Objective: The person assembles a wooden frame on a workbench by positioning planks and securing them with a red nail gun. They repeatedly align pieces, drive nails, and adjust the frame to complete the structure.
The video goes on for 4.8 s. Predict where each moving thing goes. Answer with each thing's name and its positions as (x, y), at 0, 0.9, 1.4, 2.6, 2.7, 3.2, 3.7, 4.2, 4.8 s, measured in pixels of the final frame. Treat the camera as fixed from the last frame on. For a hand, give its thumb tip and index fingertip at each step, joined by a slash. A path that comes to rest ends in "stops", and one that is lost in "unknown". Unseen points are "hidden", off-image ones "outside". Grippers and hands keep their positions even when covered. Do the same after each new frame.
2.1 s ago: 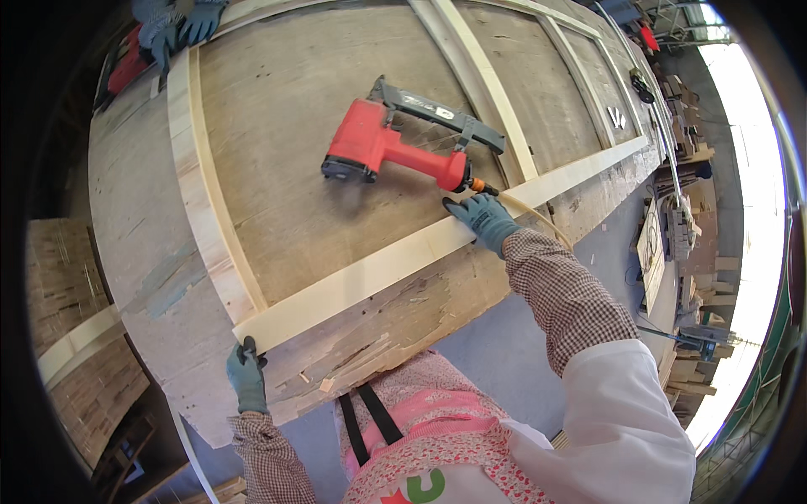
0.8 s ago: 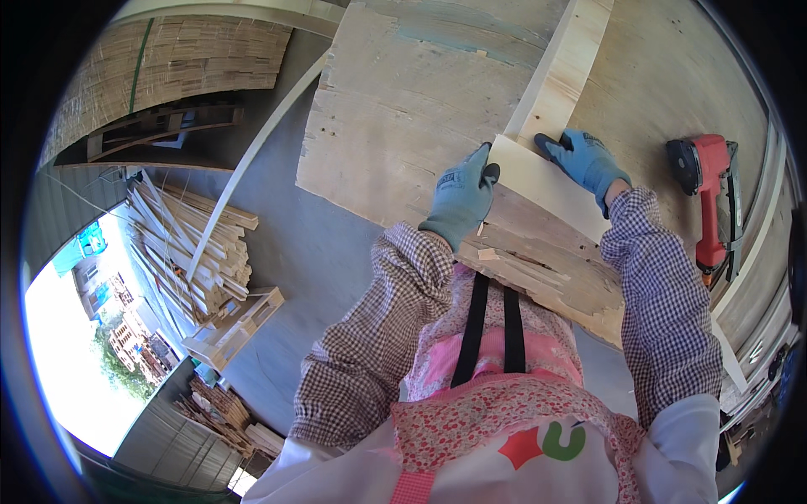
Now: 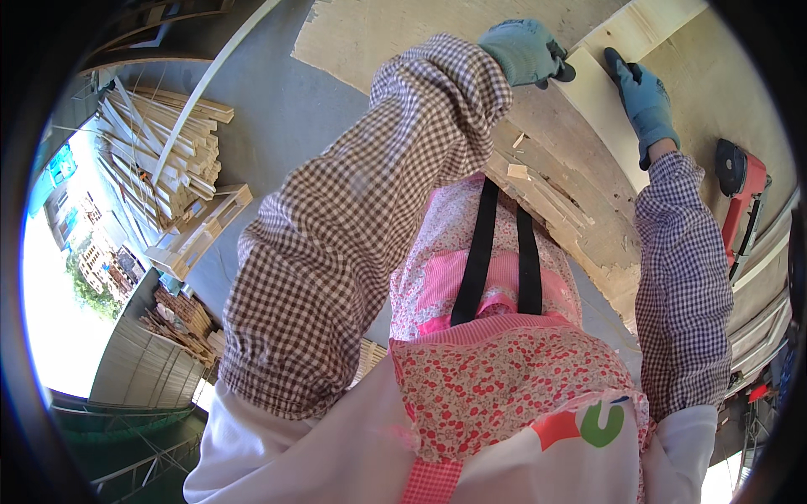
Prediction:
red nail gun: (740, 195) (740, 195) (742, 195) (683, 195) (684, 196) (674, 215) (675, 214) (647, 287) (550, 387)
wooden frame: (618, 132) (603, 90) (650, 177) (600, 106) (601, 106) (696, 304) (703, 314) (698, 301) (692, 350)
left hand: (567, 72)/(556, 63) (571, 65)/(556, 55) (555, 58)/(545, 56) (566, 70)/(563, 69) (566, 70)/(563, 70) (567, 73)/(565, 73) (570, 48)/(563, 76) (570, 67)/(556, 68) (503, 16)/outside
right hand: (608, 61)/(624, 72) (572, 89)/(607, 46) (720, 175)/(758, 178) (680, 223)/(672, 237) (678, 225)/(670, 236) (658, 242)/(653, 255) (661, 238)/(652, 260) (621, 318)/(615, 309) (530, 390)/(531, 385)

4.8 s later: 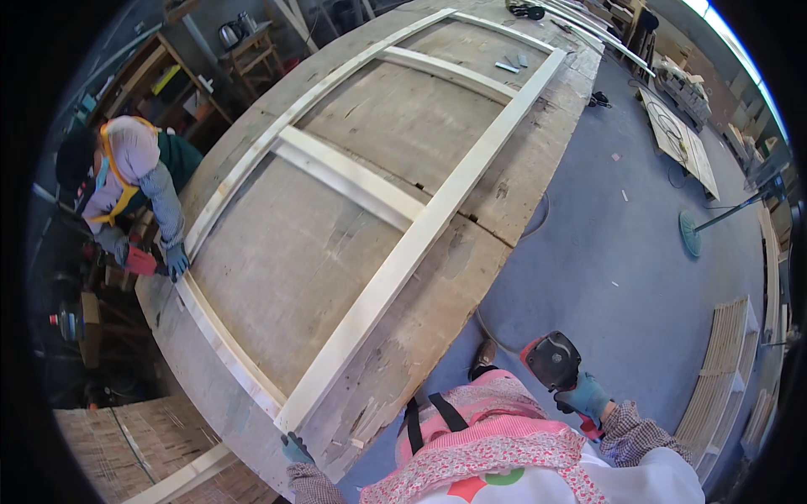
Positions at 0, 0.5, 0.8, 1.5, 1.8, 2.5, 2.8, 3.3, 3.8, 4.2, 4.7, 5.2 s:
red nail gun: (557, 368) (627, 275) (658, 239) (650, 139) (616, 67) (561, 40) stops
wooden frame: (429, 224) (429, 224) (429, 224) (429, 224) (429, 224) (429, 224) (429, 224) (520, 113) (520, 95) (503, 118) (491, 135) (501, 144)
left hand: (289, 432)/(286, 434) (466, 266)/(450, 237) (514, 162)/(503, 138) (561, 93)/(547, 77) (557, 77)/(541, 61) (556, 78)/(542, 71) (554, 77)/(542, 70) (558, 77)/(547, 71) (537, 78)/(534, 80) (505, 120)/(500, 129) (501, 125)/(499, 128) (510, 139)/(506, 143)
right hand: (558, 396)/(561, 389) (620, 301)/(619, 303) (658, 263)/(658, 261) (654, 152)/(652, 153) (624, 80)/(620, 72) (569, 52)/(560, 46) (590, 54)/(592, 51) (573, 42)/(568, 35) (560, 46)/(556, 52) (556, 44)/(553, 50) (546, 57)/(545, 64) (554, 65)/(555, 73)

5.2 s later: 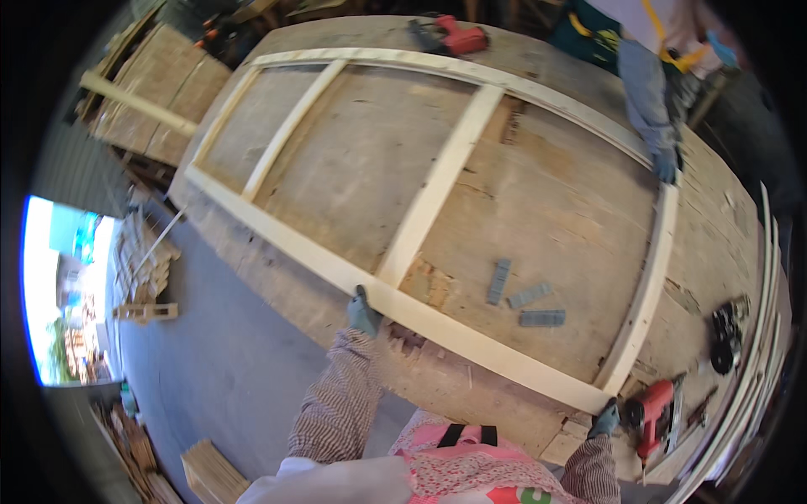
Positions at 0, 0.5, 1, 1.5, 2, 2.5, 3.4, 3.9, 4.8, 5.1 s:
red nail gun: (658, 416) (658, 416) (658, 416) (658, 416) (658, 416) (658, 416) (647, 406) (664, 432) (443, 417) (456, 410)
wooden frame: (340, 271) (326, 271) (338, 272) (334, 267) (355, 279) (336, 259) (332, 265) stops
left hand: (356, 285)/(373, 286) (346, 284)/(361, 285) (341, 270)/(355, 275) (364, 297)/(361, 295) (524, 395)/(548, 361) (514, 381)/(537, 352) (529, 400)/(553, 362) (386, 426)/(365, 397) (383, 315)/(395, 269) (376, 307)/(391, 267)
right hand: (614, 398)/(604, 399) (601, 405)/(595, 409) (604, 402)/(591, 409) (594, 403)/(591, 406) (593, 400)/(583, 404) (595, 452)/(605, 445) (633, 420)/(661, 402) (662, 436)/(658, 436) (439, 433)/(458, 424) (448, 431)/(459, 424)

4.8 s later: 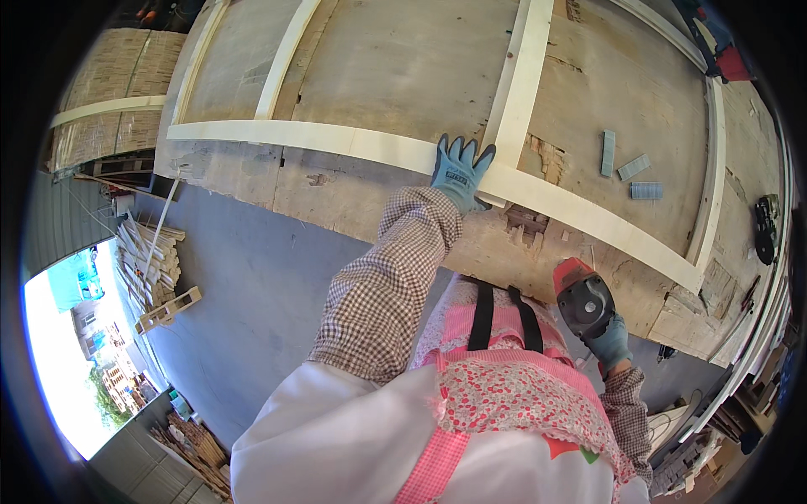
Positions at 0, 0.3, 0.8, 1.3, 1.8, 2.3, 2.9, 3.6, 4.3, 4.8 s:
red nail gun: (586, 306) (595, 296) (628, 276) (569, 137) (569, 126) (591, 75) (577, 23) (594, 38) (601, 124) (566, 94)
left hand: (484, 206)/(489, 149) (472, 199)/(484, 148) (461, 199)/(464, 146) (469, 195)/(468, 154) (465, 198)/(468, 156) (472, 189)/(476, 164) (471, 192)/(478, 170) (470, 190)/(476, 172) (471, 193)/(476, 162) (468, 195)/(473, 159)
right hand: (578, 326)/(589, 312) (584, 322)/(589, 311) (615, 326)/(614, 316) (558, 137)/(560, 147) (554, 133)/(554, 142) (579, 70)/(580, 80) (564, 12)/(566, 22) (580, 34)/(580, 38) (600, 135)/(613, 139) (575, 121)/(580, 130)

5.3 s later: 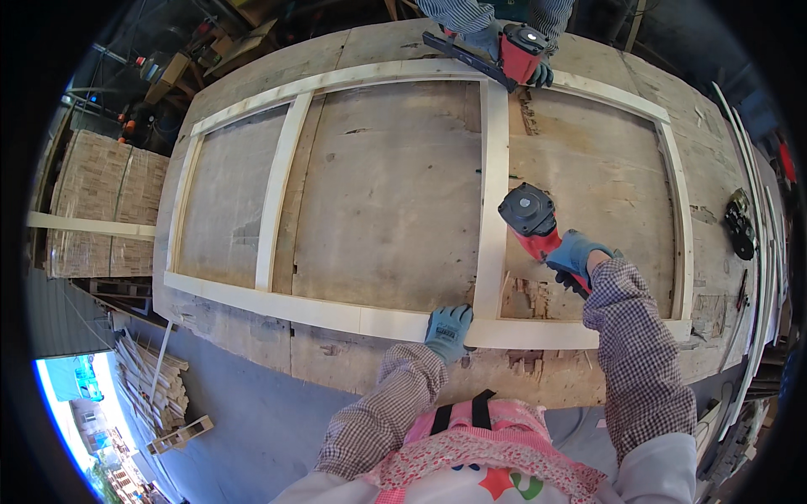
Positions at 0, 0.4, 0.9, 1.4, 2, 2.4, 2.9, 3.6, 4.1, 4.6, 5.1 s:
red nail gun: (540, 233) (550, 236) (558, 235) (559, 234) (563, 233) (563, 236) (563, 235) (550, 231) (552, 232) (561, 233) (562, 234)
right hand: (551, 260)/(561, 269) (558, 264)/(569, 265) (566, 258)/(573, 265) (570, 260)/(578, 265) (566, 264)/(577, 261) (568, 263)/(580, 259) (567, 264)/(579, 258) (556, 262)/(566, 268) (557, 263)/(567, 267) (562, 259)/(573, 258) (565, 259)/(574, 255)

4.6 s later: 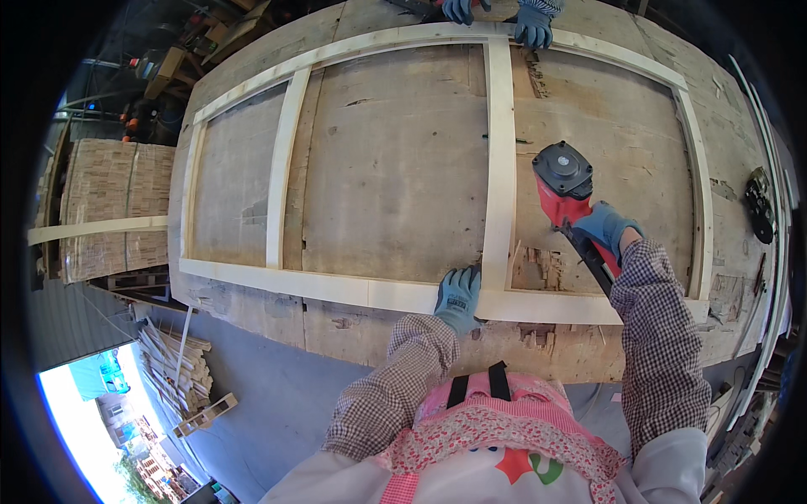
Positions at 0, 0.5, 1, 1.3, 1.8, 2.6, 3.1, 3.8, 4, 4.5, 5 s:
red nail gun: (571, 202) (572, 202) (584, 213) (585, 212) (588, 217) (606, 352) (566, 376) (549, 355) (547, 347) (545, 352) (394, 335)
wooden frame: (397, 296) (397, 295) (397, 294) (394, 296) (396, 294) (395, 275) stops
short wooden cross plank: (502, 160) (502, 160) (502, 160) (493, 216) (497, 218) (499, 248) stops
left hand: (482, 315)/(475, 272) (483, 309)/(477, 270) (484, 313)/(479, 280) (484, 316)/(480, 283) (482, 316)/(479, 282) (491, 312)/(501, 266) (483, 306)/(480, 254) (472, 297)/(482, 261) (474, 293)/(483, 261) (471, 301)/(477, 263) (289, 298)/(267, 270)
right hand: (572, 230)/(585, 228) (576, 230)/(587, 225) (582, 222)/(589, 225) (584, 220)/(592, 216) (584, 226)/(594, 223) (611, 390)/(609, 387) (550, 399)/(552, 403) (547, 377)/(546, 387) (541, 375)/(543, 383) (544, 365)/(544, 380) (395, 364)/(405, 373)

